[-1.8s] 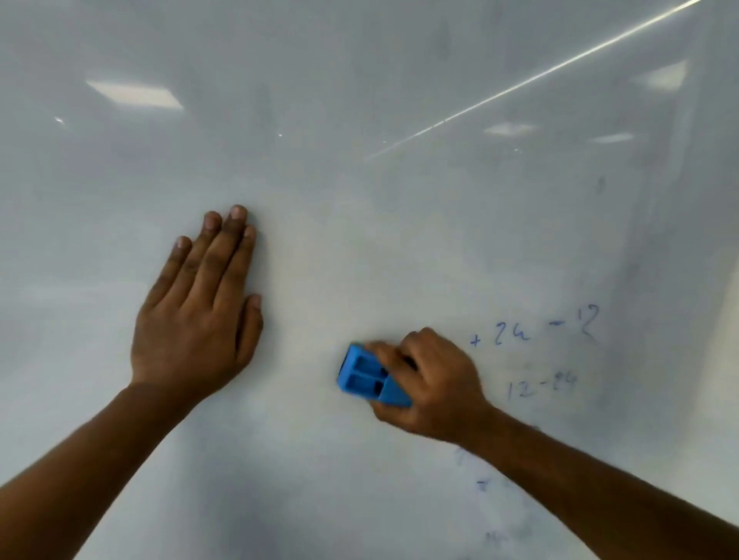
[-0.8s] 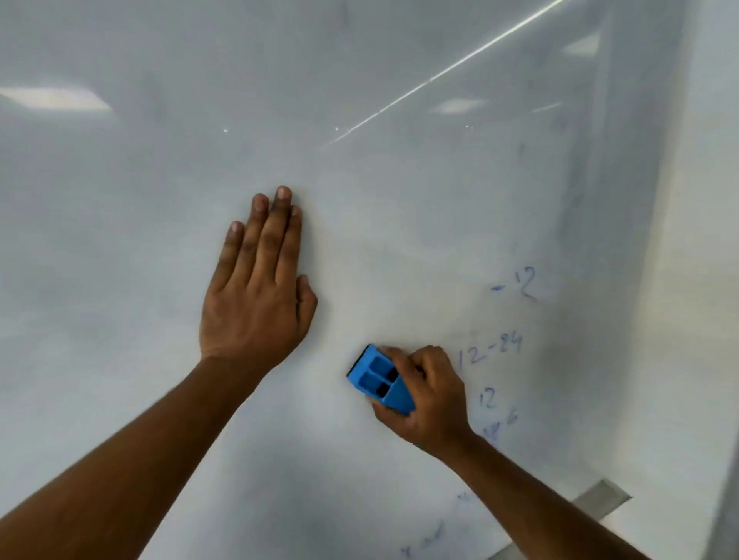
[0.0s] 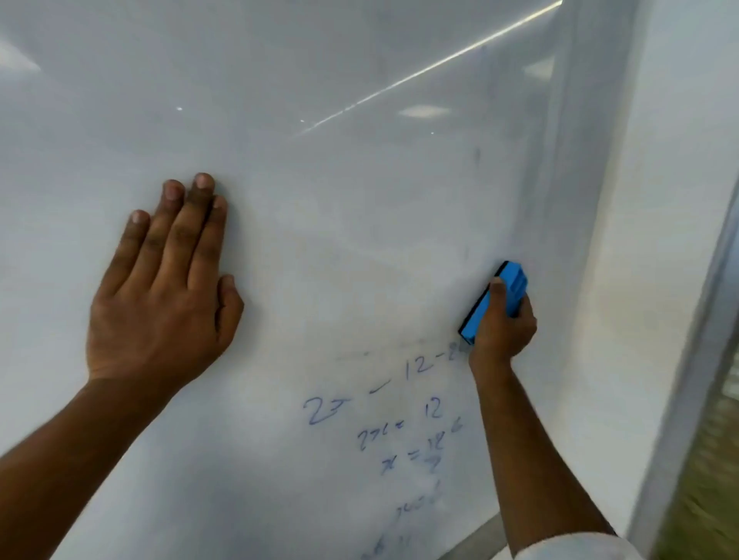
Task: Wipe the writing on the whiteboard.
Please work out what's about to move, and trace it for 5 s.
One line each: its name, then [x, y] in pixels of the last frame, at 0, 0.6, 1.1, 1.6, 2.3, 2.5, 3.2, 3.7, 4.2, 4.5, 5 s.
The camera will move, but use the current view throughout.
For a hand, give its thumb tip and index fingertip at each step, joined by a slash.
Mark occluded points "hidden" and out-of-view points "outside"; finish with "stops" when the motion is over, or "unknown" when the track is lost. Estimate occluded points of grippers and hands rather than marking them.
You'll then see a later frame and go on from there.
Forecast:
blue whiteboard eraser: [494, 301] [505, 326] [466, 354] [373, 406] [417, 388] [300, 404] [341, 479] [385, 467] [426, 444] [420, 447] [346, 510]
left hand: [219, 268]/[201, 191] [226, 321]/[202, 255] [223, 322]/[198, 260] [206, 354]/[186, 288] [176, 388]/[159, 326] [173, 391]/[155, 328] [262, 366]/[253, 304] [265, 365]/[260, 305] [262, 369]/[260, 308] [256, 369]/[252, 311] [259, 367]/[253, 312]
right hand: [498, 277]/[502, 286] [504, 305]/[527, 308] [453, 355]/[485, 342] [360, 417]/[388, 378] [396, 392]/[431, 371] [283, 418]/[319, 377] [326, 490]/[349, 449] [368, 470]/[398, 448] [408, 450]/[434, 434] [396, 460]/[429, 431] [331, 522]/[355, 479]

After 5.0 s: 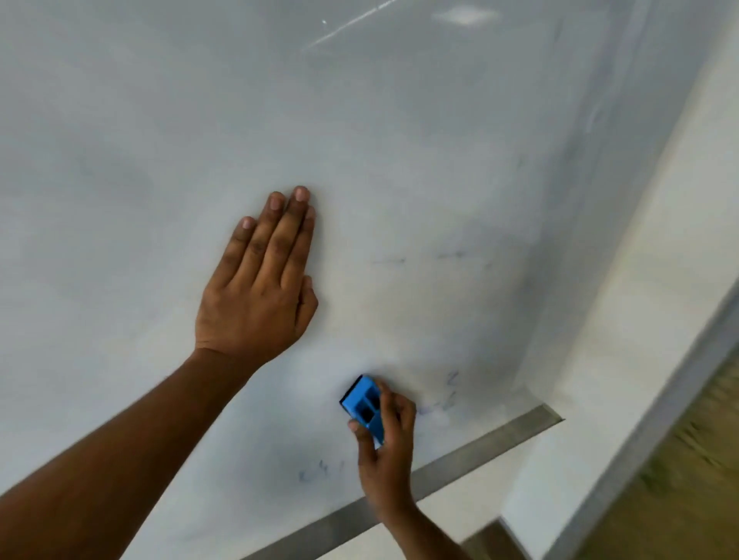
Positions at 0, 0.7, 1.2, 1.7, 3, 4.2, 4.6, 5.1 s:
blue whiteboard eraser: [371, 409] [463, 391] [442, 420] [395, 453] [367, 474] [302, 432] [119, 526] [195, 292]
left hand: [296, 266]/[293, 203] [274, 304]/[273, 243] [258, 350]/[245, 299] [254, 353]/[244, 302] [48, 425]/[23, 360] outside outside outside
right hand: [356, 417]/[379, 384] [446, 397]/[473, 383] [430, 428]/[451, 411] [384, 459]/[403, 440] [349, 479]/[382, 466] [291, 418]/[334, 408] [100, 521]/[166, 464] [193, 277]/[246, 250]

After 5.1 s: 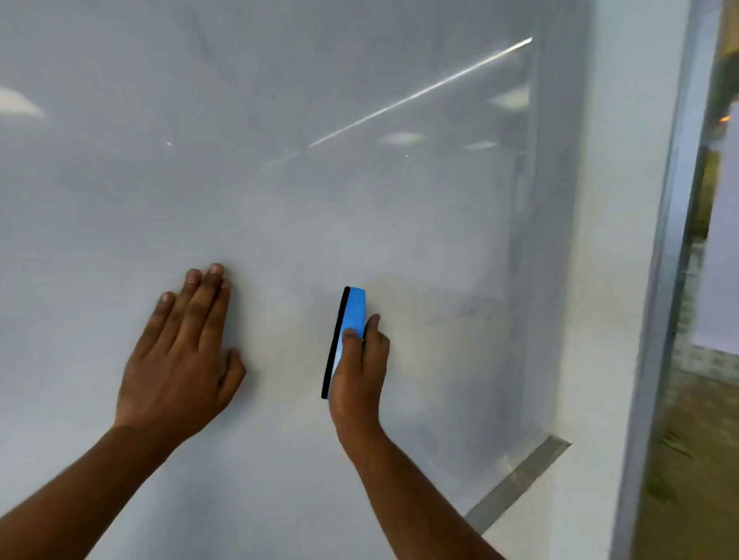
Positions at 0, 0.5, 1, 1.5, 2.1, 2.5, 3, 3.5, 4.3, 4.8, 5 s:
blue whiteboard eraser: [346, 342] [343, 180] [511, 142] [508, 47] [497, 322] [485, 174] [494, 394] [491, 419] [426, 321] [432, 392] [423, 241]
left hand: [230, 341]/[208, 272] [285, 199]/[253, 131] [370, 158]/[352, 96] [369, 156]/[355, 96] [414, 210]/[411, 166] [395, 255]/[387, 210] [379, 309]/[377, 270] [387, 312]/[380, 273] [367, 327]/[350, 288] [349, 350]/[339, 308] [336, 301]/[324, 255]
right hand: [352, 331]/[369, 313] [340, 193]/[355, 147] [504, 148]/[532, 129] [510, 75]/[507, 27] [497, 312]/[472, 317] [490, 191]/[496, 152] [492, 403]/[488, 383] [493, 432]/[487, 403] [432, 327]/[426, 306] [433, 402]/[427, 373] [427, 252]/[433, 221]

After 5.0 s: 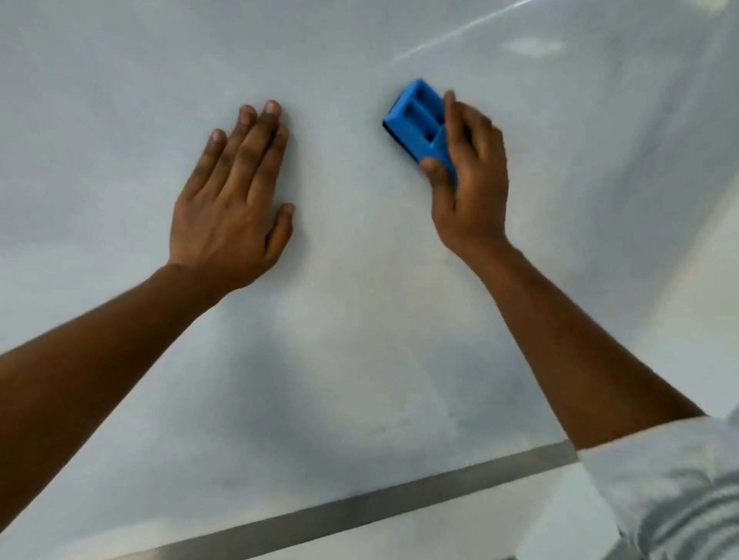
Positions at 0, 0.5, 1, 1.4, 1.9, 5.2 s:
blue whiteboard eraser: [433, 136] [360, 105] [306, 469] [302, 155] [211, 213] [165, 168]
left hand: [278, 194]/[262, 119] [210, 171]/[170, 103] [200, 330]/[175, 284] [168, 262]/[123, 195] [81, 171]/[10, 92] outside
right hand: [433, 154]/[458, 106] [362, 120]/[376, 80] [304, 477]/[280, 462] [301, 171]/[319, 119] [213, 233]/[207, 179] [154, 147]/[165, 103]

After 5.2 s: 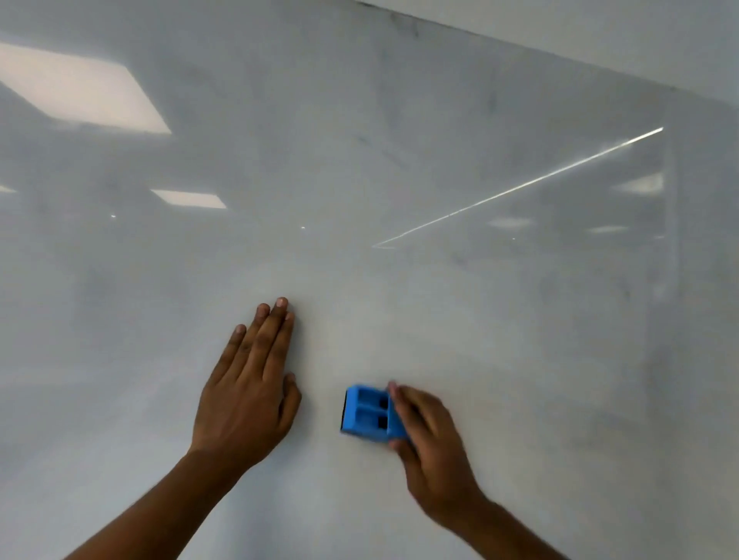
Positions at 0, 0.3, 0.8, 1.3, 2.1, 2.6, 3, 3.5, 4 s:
blue whiteboard eraser: [387, 417] [436, 161] [447, 354] [450, 282] outside [90, 32] outside outside outside
left hand: [283, 368]/[273, 306] [319, 341]/[310, 285] [316, 341]/[309, 286] [263, 329]/[240, 266] outside outside outside outside outside
right hand: [386, 406]/[379, 371] [448, 164]/[446, 129] [456, 358]/[446, 330] [455, 282]/[470, 255] outside [65, 17]/[128, 5] outside outside outside

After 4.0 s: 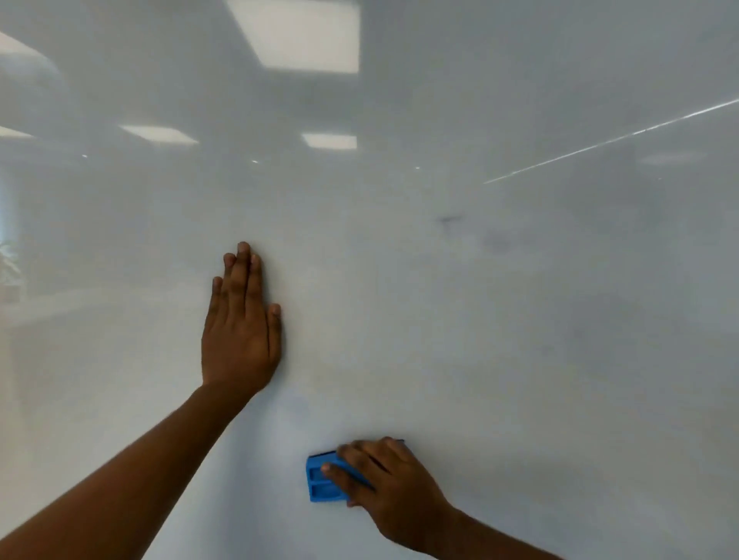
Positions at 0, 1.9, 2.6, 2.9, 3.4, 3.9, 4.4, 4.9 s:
blue whiteboard eraser: [354, 473] hidden [559, 337] [623, 150] [534, 556] [672, 227] [605, 475] [715, 273]
left hand: [270, 299]/[242, 252] [400, 346]/[381, 306] [432, 371]/[425, 319] [459, 337]/[450, 287] [489, 416]/[474, 373] [554, 348]/[545, 299] [551, 384]/[542, 340] [582, 352]/[578, 298]
right hand: [347, 487]/[331, 457] [537, 253]/[529, 262] [551, 356]/[558, 312] [626, 145]/[635, 124] outside/[510, 549] [668, 245]/[692, 194] [598, 479]/[594, 455] [711, 292]/[726, 251]

